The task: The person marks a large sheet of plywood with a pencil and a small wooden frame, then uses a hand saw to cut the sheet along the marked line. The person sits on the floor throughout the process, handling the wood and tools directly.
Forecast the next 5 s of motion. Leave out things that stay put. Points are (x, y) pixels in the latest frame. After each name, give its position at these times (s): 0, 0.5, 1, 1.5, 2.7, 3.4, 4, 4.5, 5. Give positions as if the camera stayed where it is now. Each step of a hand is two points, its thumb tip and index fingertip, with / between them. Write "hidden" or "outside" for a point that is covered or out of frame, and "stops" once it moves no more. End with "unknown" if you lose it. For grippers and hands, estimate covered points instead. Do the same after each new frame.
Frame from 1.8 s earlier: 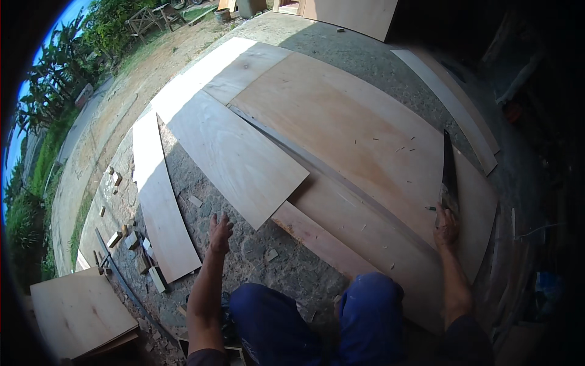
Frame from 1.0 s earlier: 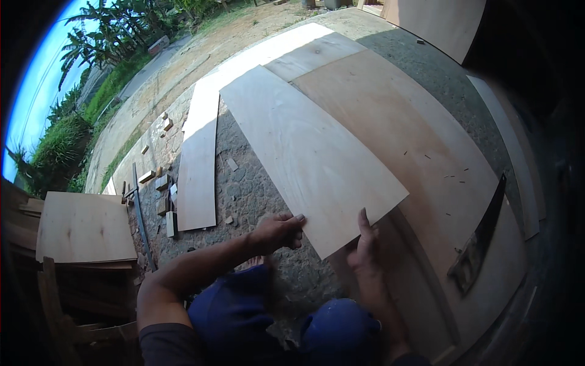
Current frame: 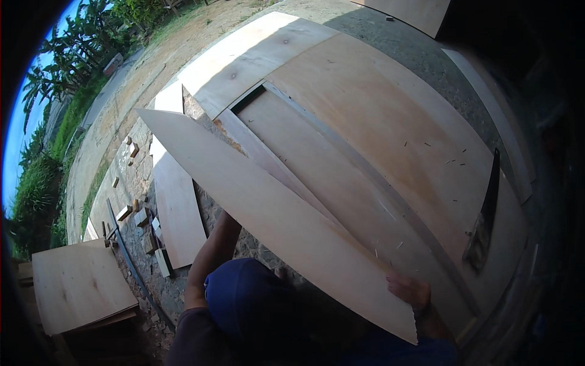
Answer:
long pale plywood panel: (279, 220) (321, 177) (329, 191) (338, 189) (370, 235) stops
hand saw with wooden handle: (484, 220) (484, 220) (484, 220) (484, 220) (484, 220) (484, 220) (496, 217) stops
green pencil: (471, 234) (471, 234) (471, 234) (471, 234) (471, 234) (471, 234) (471, 234) (469, 233) (474, 319)
left hand: (231, 164)/(245, 161) (245, 172)/(246, 167) (280, 211)/(284, 217) (305, 223)/(308, 231) (264, 157)/(239, 155) (409, 272)/(433, 261) (442, 255)/(454, 234) (441, 255)/(456, 238) (415, 330)/(441, 309)
right hand: (391, 296)/(389, 288) (424, 279)/(425, 262) (447, 303)/(451, 298) (449, 312)/(453, 309) (441, 309)/(442, 307) (444, 341)/(450, 338) (483, 256)/(485, 240) (465, 230)/(464, 225) (469, 311)/(471, 305)

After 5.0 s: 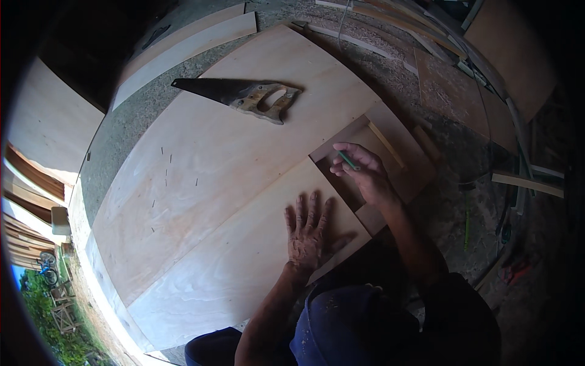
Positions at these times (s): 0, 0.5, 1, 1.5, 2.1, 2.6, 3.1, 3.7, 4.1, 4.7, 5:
green pencil: (347, 161) (334, 171) (352, 173) (333, 164) (337, 169) (332, 173) (372, 201) (355, 196) (377, 233) (343, 204) (347, 197)
left hand: (350, 237)/(331, 198) (349, 234)/(330, 199) (348, 233)/(330, 198) (349, 255)/(359, 231) (336, 264)/(348, 254) (335, 265)/(348, 254) (344, 259)/(341, 242) (352, 255)/(347, 221) (350, 253)/(347, 221) (297, 259)/(301, 233) (190, 280)/(180, 258)
right hand: (341, 158)/(335, 150) (325, 170)/(324, 165) (337, 175)/(338, 173) (322, 165)/(322, 160) (324, 169)/(324, 163) (322, 171)/(325, 168) (355, 197)/(356, 187) (347, 194)/(348, 190) (369, 232)/(366, 221) (343, 200)/(342, 188) (332, 192)/(340, 199)

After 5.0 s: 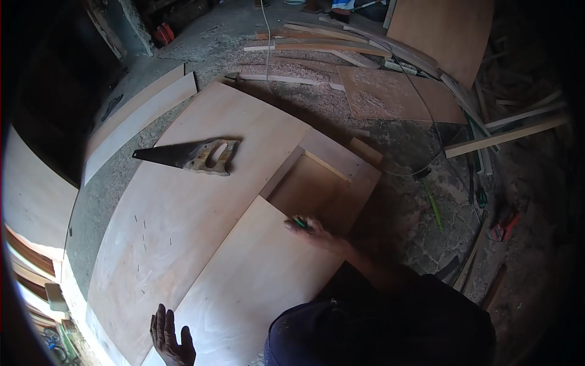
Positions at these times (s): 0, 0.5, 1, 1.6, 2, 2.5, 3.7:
long pale plywood panel: (238, 293) (191, 302) (163, 321) stops
green pencil: (300, 222) (263, 221) (305, 279) (294, 235) (287, 209) hidden hidden
small wooden block: hidden (361, 247) (361, 247) (354, 248) (276, 209) hidden (386, 285)
left hand: (183, 327)/(169, 308) (144, 351)/(126, 343) (180, 321)/(174, 302) (185, 313)/(179, 298) (191, 313)/(187, 297) (184, 312)/(179, 296) outside
right hand: (286, 222)/(296, 226) (241, 221)/(258, 237) (304, 282)/(288, 267) (360, 265)/(362, 244) (285, 227)/(298, 211) (378, 242)/(385, 221) (250, 351)/(244, 340)

